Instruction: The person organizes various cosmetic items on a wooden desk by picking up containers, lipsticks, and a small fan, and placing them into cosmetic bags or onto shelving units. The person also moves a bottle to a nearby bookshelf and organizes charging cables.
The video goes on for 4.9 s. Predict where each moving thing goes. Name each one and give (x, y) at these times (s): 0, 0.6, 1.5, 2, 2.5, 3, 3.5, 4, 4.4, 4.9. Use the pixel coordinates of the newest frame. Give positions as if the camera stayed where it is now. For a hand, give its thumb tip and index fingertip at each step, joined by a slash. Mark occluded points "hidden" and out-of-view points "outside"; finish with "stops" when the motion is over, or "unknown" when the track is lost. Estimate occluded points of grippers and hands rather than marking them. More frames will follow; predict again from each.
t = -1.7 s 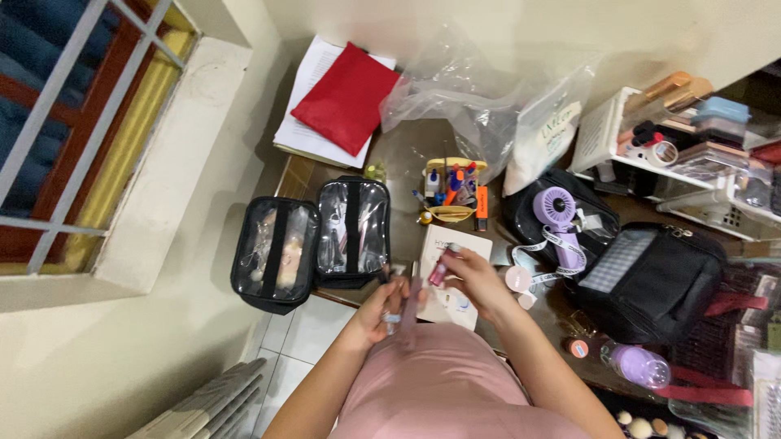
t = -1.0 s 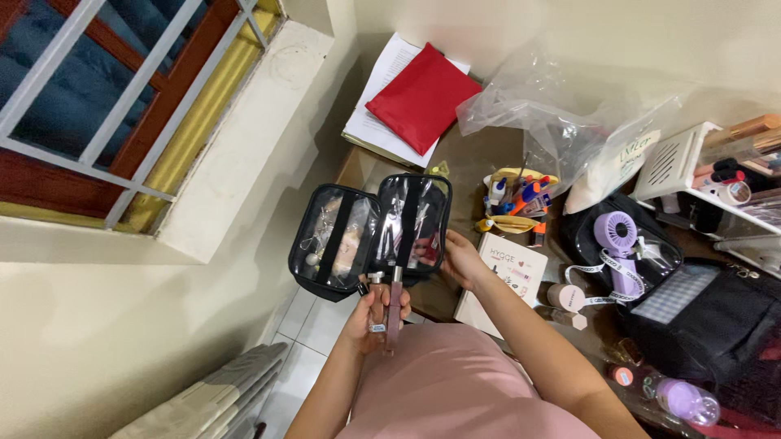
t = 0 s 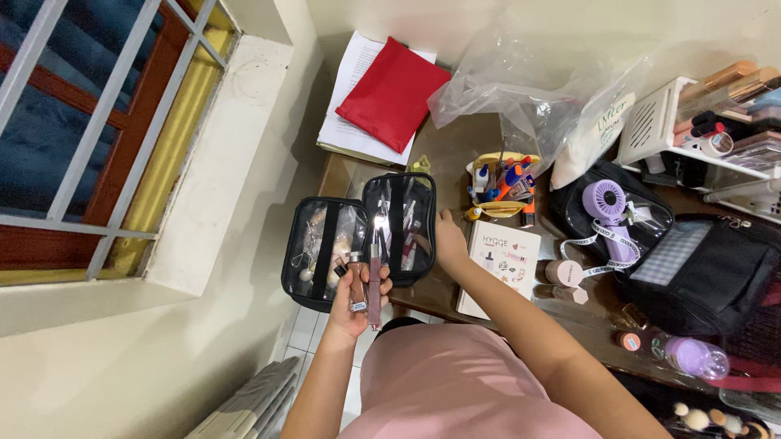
long mauve lip gloss tube: (375, 289) (429, 278) (625, 340) outside (758, 138) (752, 139) (763, 134) hidden hidden hidden
nude lip gloss with blue sticker: (358, 285) (412, 266) (621, 324) (614, 293) (587, 281) (646, 251) (652, 250) (681, 281) (698, 277) (740, 230)
slim red lip gloss with silver cap: hidden hidden (629, 320) (615, 290) (587, 276) (652, 248) (655, 249) (712, 272) (685, 273) (657, 275)
concealer tube with black cap: (342, 272) (397, 249) (603, 304) (593, 275) (564, 263) (621, 233) (626, 234) (656, 261) (647, 257) (649, 259)
slim beige and brown makeup stick: hidden hidden (600, 292) (588, 264) (558, 254) (614, 223) (618, 224) (652, 251) (641, 249) (645, 251)
left hand: (348, 272)/(362, 281) (405, 249)/(432, 232) (621, 318)/(622, 317) (616, 284)/(611, 282) (585, 269)/(581, 265) (644, 240)/(643, 236) (648, 242)/(645, 237) (682, 280)/(681, 274) (666, 252)/(663, 268) (672, 259)/(671, 276)
right hand: (419, 239)/(429, 218) (461, 241)/(460, 237) (649, 321)/(640, 316) outside (765, 141)/(771, 133) (753, 142)/(758, 139) (771, 134)/(777, 129) (732, 293)/(750, 237) (695, 314)/(720, 278) (764, 234)/(759, 225)

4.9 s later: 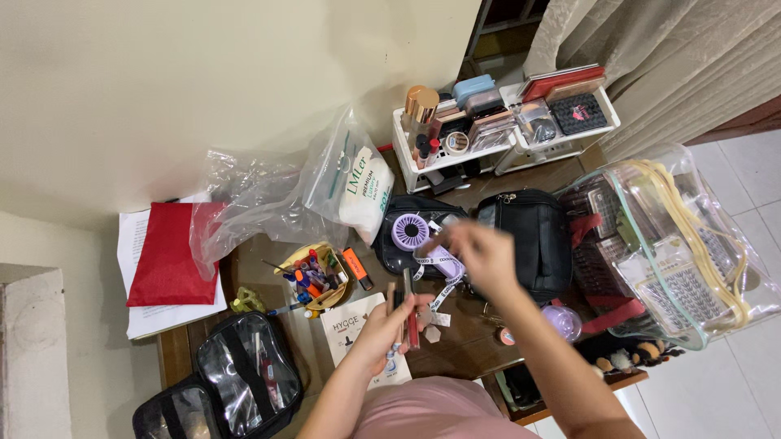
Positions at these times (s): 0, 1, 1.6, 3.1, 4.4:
nude lip gloss with blue sticker: (433, 241) (434, 139) (434, 139) hidden hidden
slim red lip gloss with silver cap: (411, 312) (366, 321) (407, 357) (433, 293) (439, 107)
concealer tube with black cap: (398, 302) (347, 318) (396, 331) (433, 323) (364, 322)
slim beige and brown makeup stick: (390, 299) (336, 315) (385, 324) (422, 319) (356, 318)
left hand: (408, 294)/(428, 299) (358, 313)/(374, 313) (375, 323)/(417, 334) (443, 342)/(443, 322) (382, 334)/(385, 331)
right hand: (452, 232)/(449, 224) (444, 166)/(441, 165) (395, 339)/(395, 317) (443, 287)/(440, 274) (439, 94)/(442, 95)

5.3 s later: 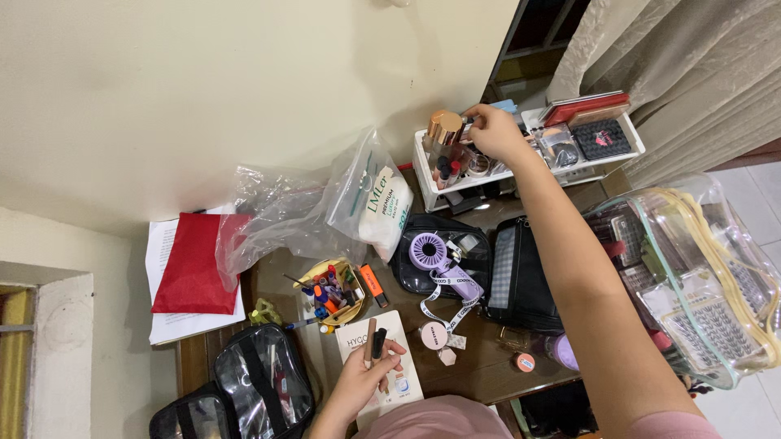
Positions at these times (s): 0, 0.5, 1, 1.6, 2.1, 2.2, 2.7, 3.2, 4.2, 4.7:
concealer tube with black cap: (378, 344) (433, 327) (478, 275) (499, 173) (486, 178) (488, 180) (492, 165) (491, 166) (481, 181) (481, 181)
slim beige and brown makeup stick: (370, 340) (421, 323) (465, 271) (488, 171) (476, 179) (478, 181) (481, 171) (480, 175) (481, 184) (493, 181)
left hand: (395, 356)/(400, 355) (436, 341)/(429, 316) (438, 337)/(424, 304) (399, 366)/(396, 351) (403, 362)/(399, 351) (402, 362)/(397, 351) (402, 365)/(398, 353) (402, 366)/(398, 356) (388, 383)/(383, 371) (384, 390)/(380, 378)
right hand: (476, 131)/(467, 118) (430, 347)/(416, 316) (489, 271)/(489, 266) (491, 172)/(497, 176) (470, 182)/(481, 176) (471, 182)/(481, 177) (473, 174)/(487, 168) (470, 189)/(499, 173) (481, 205)/(499, 205) (504, 199)/(505, 202)

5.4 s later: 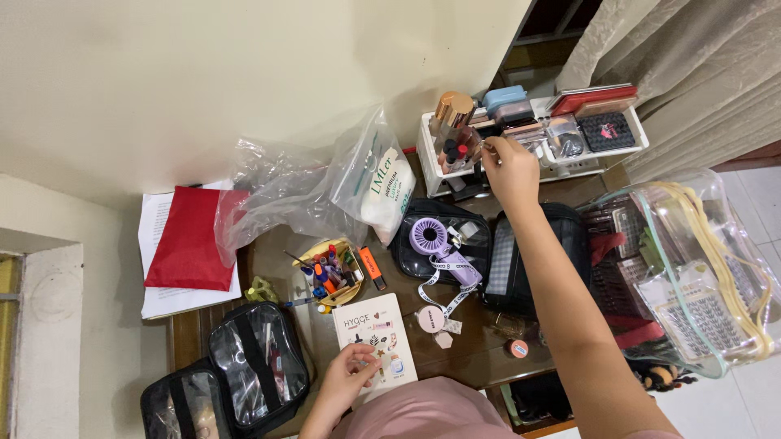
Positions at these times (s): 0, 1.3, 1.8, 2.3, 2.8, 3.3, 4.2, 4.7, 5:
concealer tube with black cap: (486, 161) (486, 161) (492, 156) (497, 153) (480, 147) stops
orange highlighter: (372, 267) (372, 267) (372, 267) (372, 267) (372, 267) (372, 267) (369, 282) (335, 279) (330, 261)
small yellow bottle with white cap: (323, 309) (323, 309) (323, 309) (323, 309) (323, 309) (323, 309) (323, 309) (315, 318) (310, 333)
left hand: (378, 364)/(373, 352) (386, 344)/(382, 333) (389, 342)/(385, 331) (392, 337)/(388, 325) (388, 347)/(384, 336) (374, 354)/(370, 342) (326, 363)/(320, 355) (321, 319)/(309, 315) (311, 338)/(302, 331)
right hand: (485, 148)/(490, 140) (497, 151)/(503, 146) (478, 155)/(488, 136) (494, 160)/(502, 154) (480, 154)/(488, 141) (483, 196)/(491, 181) (378, 290)/(383, 274) (349, 283)/(344, 268) (339, 264)/(337, 244)

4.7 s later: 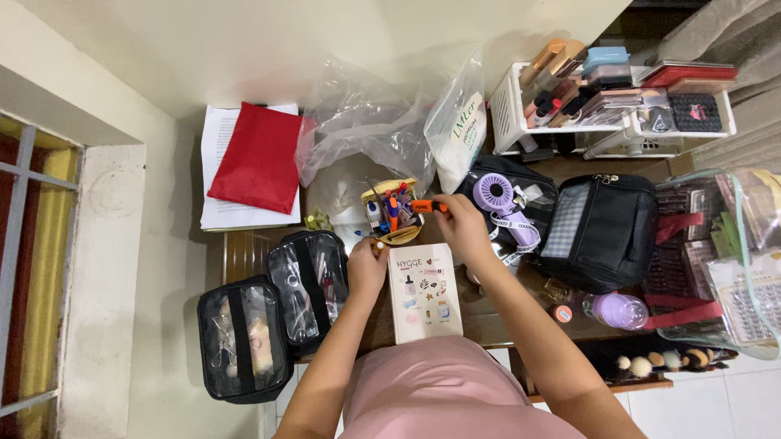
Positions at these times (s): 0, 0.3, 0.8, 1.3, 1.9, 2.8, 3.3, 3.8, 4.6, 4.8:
orange highlighter: (428, 206) (426, 190) (420, 194) (417, 186) (418, 179) stops
small yellow bottle with white cap: (377, 248) (374, 260) (366, 262) (378, 247) (435, 297) outside outside outside outside outside
left hand: (387, 249)/(376, 244) (379, 263)/(370, 256) (374, 265)/(366, 257) (387, 251)/(376, 244) (443, 307)/(430, 296) outside outside outside outside outside
right hand: (437, 214)/(435, 198) (426, 195)/(428, 174) (425, 197)/(425, 186) (426, 197)/(421, 177) (440, 317)/(443, 294) outside outside outside outside outside

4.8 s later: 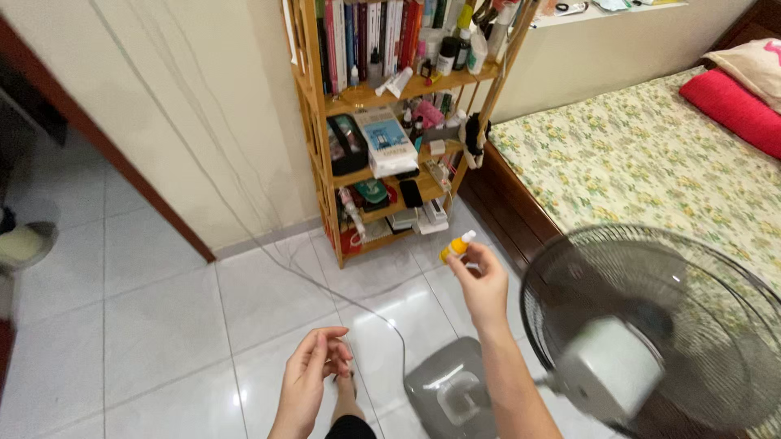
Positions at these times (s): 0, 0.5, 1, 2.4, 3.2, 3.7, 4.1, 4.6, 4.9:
small yellow bottle with white cap: (458, 246) (455, 112) (442, 117) hidden hidden hidden hidden hidden hidden
left hand: (320, 335)/(346, 334) (355, 192)/(373, 201) (317, 247)/(336, 254) outside outside unknown
right hand: (450, 258)/(459, 246) (449, 119)/(460, 112) (442, 123)/(447, 110) outside outside unknown

